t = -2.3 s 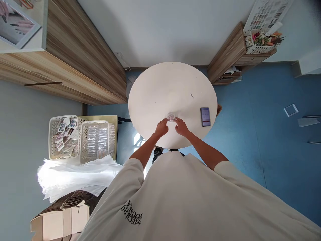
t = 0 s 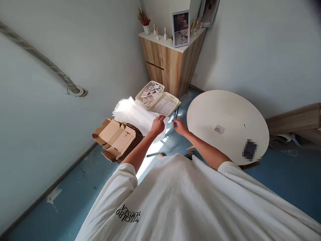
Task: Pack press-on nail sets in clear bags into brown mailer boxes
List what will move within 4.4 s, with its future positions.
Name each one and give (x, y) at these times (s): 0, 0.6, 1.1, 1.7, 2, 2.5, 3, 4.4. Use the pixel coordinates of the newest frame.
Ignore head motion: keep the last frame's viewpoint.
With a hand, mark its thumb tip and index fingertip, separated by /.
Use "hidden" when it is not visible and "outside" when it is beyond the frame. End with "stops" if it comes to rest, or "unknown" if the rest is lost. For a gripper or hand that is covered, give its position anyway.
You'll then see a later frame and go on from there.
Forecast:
white foam wrapping sheet: hidden hidden hidden (137, 117) (138, 115) (135, 114) (134, 115) (176, 107)
left hand: (162, 123)/(166, 118) (146, 134)/(151, 130) (147, 138)/(151, 136) (144, 133)/(149, 130) (148, 128)/(150, 125) (144, 122)/(147, 117) (144, 126)/(148, 125) (192, 111)/(200, 102)
right hand: (175, 125)/(171, 122) (162, 137)/(160, 136) (159, 139)/(158, 138) (157, 131)/(156, 133) (160, 121)/(161, 122) (154, 121)/(154, 122) (153, 126)/(152, 126) (206, 116)/(204, 115)

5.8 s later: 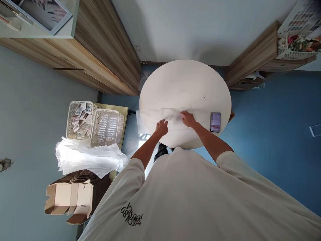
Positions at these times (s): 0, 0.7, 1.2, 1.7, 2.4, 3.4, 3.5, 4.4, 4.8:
white foam wrapping sheet: (167, 120) (174, 106) (181, 102) (190, 101) (183, 103) (179, 102) (180, 102) (180, 100) (179, 99)
left hand: (167, 128)/(169, 123) (168, 125)/(170, 121) (168, 124)/(171, 121) (175, 123)/(178, 114) (171, 121)/(170, 111) (177, 125)/(178, 116) (177, 125)/(177, 117) (174, 119)/(175, 119) (176, 123)/(179, 120)
right hand: (183, 119)/(179, 114) (190, 120)/(193, 113) (190, 124)/(187, 118) (193, 127)/(194, 118) (184, 130)/(185, 121) (187, 133)/(184, 132) (187, 132)/(185, 131) (183, 128)/(180, 124) (184, 128)/(180, 122)

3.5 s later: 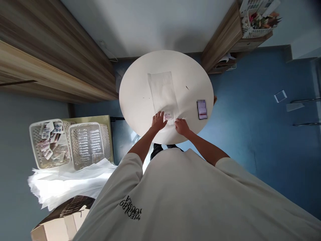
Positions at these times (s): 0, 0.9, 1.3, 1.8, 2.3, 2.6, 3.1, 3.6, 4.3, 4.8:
white foam wrapping sheet: (164, 98) (163, 95) (163, 95) (162, 95) (163, 97) (166, 99) (167, 102) (167, 103) (166, 105) (163, 107)
left hand: (167, 121)/(165, 113) (162, 115)/(163, 116) (164, 119)/(167, 115) (165, 121)/(167, 115) (165, 123)/(165, 118) (163, 120)/(165, 118) (163, 120)/(164, 116) (164, 124)/(168, 113) (164, 127)/(166, 117) (162, 124)/(161, 119)
right hand: (177, 126)/(175, 125) (173, 123)/(169, 119) (174, 122)/(168, 118) (174, 121)/(168, 117) (171, 120)/(167, 119) (170, 120)/(167, 118) (171, 118)/(169, 117) (172, 121)/(169, 115) (171, 126)/(168, 118) (169, 121)/(168, 119)

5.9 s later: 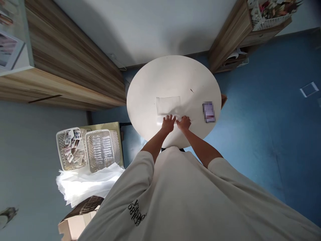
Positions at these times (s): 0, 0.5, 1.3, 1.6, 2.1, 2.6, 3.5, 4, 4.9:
left hand: (172, 125)/(175, 117) (168, 125)/(171, 113) (162, 123)/(159, 122) (162, 123)/(161, 121) (168, 122)/(170, 121) (165, 129)/(171, 122) (166, 125)/(170, 119) (166, 130)/(169, 124) (167, 127)/(164, 118)
right hand: (178, 121)/(182, 119) (174, 121)/(174, 117) (169, 129)/(165, 121) (168, 130)/(165, 122) (174, 133)/(171, 131) (174, 127)/(169, 120) (175, 123)/(170, 120) (174, 128)/(170, 125) (170, 120)/(174, 114)

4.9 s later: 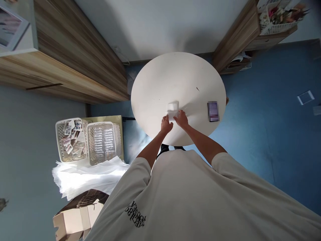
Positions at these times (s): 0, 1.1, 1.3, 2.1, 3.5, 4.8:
white foam wrapping sheet: (173, 111) (154, 103) (146, 101) stops
left hand: (171, 123)/(168, 114) (152, 123)/(154, 112) (144, 120)/(146, 109) (146, 123)/(145, 113) (105, 145)/(105, 136) (106, 141)/(106, 130)
right hand: (175, 117)/(178, 111) (157, 109)/(158, 111) (149, 106)/(150, 108) (157, 110)/(156, 112) (116, 132)/(115, 133) (111, 130)/(112, 130)

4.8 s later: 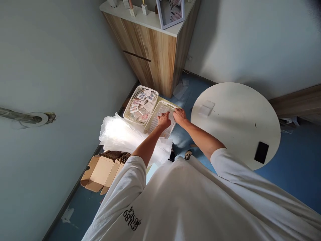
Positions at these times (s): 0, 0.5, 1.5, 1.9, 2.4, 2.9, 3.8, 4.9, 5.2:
empty clear plastic case: hidden (171, 113) (209, 120) (234, 139) (235, 143) (236, 143) (239, 143) (238, 140) (237, 141)
left hand: (167, 122)/(170, 113) (168, 122)/(171, 111) (207, 121)/(211, 115) (235, 144)/(237, 134) (231, 145)/(233, 141) (234, 149)/(238, 141) (238, 145)/(237, 140) (231, 146)/(232, 135) (230, 145)/(231, 136)
right hand: (175, 115)/(172, 115) (175, 115)/(173, 114) (214, 122)/(212, 121) (239, 139)/(237, 140) (242, 146)/(237, 145) (250, 154)/(247, 149) (245, 146)/(239, 143) (248, 139)/(242, 138) (245, 140)/(243, 136)

